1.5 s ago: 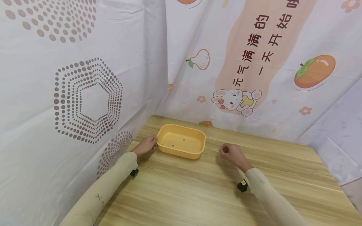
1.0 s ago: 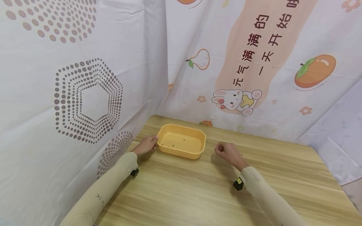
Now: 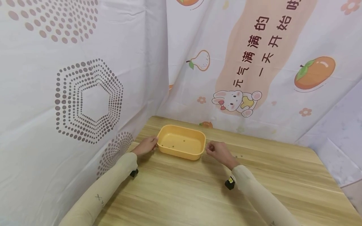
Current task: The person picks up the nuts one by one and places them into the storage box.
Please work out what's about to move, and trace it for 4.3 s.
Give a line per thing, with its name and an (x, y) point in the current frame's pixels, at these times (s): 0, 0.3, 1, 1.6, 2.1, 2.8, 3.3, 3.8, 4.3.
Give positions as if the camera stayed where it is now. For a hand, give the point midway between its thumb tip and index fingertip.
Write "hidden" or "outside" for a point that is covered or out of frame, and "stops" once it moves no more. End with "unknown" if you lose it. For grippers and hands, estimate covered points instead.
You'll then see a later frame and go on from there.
small metal nut: (206, 149) (204, 148) (203, 148) (164, 142) stops
right hand: (206, 151) (205, 151) (203, 150) (205, 150) (215, 153) (228, 155) (239, 156) (241, 157) (243, 159)

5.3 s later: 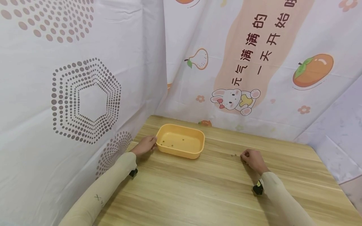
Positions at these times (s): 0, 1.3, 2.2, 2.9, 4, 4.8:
small metal nut: (240, 156) (238, 153) (233, 151) (229, 150) (223, 149) (215, 148)
right hand: (242, 158) (238, 155) (233, 152) (230, 152) (223, 150) (215, 149)

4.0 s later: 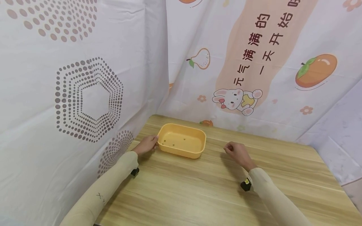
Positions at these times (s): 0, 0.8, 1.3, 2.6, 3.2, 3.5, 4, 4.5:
small metal nut: (224, 149) (217, 148) (213, 148) (204, 147) (203, 146) (203, 146) (180, 144) (180, 144)
right hand: (225, 150) (217, 149) (213, 149) (204, 148) (203, 148) (203, 148) (211, 151) (221, 155)

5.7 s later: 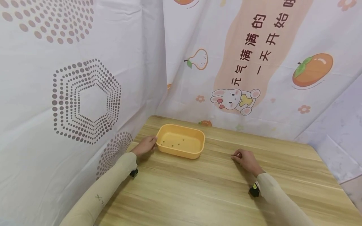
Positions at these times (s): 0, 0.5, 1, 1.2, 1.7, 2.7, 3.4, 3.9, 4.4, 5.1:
small metal nut: (232, 155) (231, 156) (231, 157) (231, 158) (235, 157) (234, 155) (229, 153) (224, 152) (217, 150) (209, 148)
right hand: (233, 158) (231, 158) (233, 160) (233, 160) (235, 159) (234, 157) (230, 155) (225, 153) (218, 151) (209, 150)

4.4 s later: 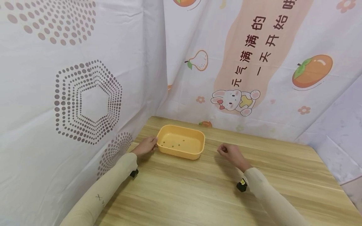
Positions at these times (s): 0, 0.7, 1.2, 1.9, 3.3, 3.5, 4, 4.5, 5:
small metal nut: (217, 151) (209, 149) (205, 148) (201, 148) hidden hidden hidden hidden hidden
right hand: (218, 152) (209, 150) (204, 150) (201, 150) (220, 152) (227, 152) (238, 156) (236, 158) (235, 158)

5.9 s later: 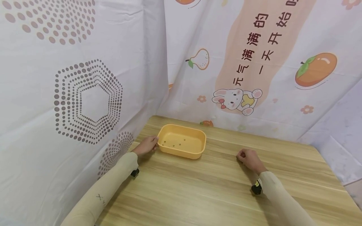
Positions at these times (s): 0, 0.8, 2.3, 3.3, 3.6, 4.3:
small metal nut: (237, 156) (237, 154) (226, 150) (215, 148) (211, 148) (205, 147)
right hand: (238, 158) (237, 157) (226, 151) (214, 149) (211, 149) (204, 149)

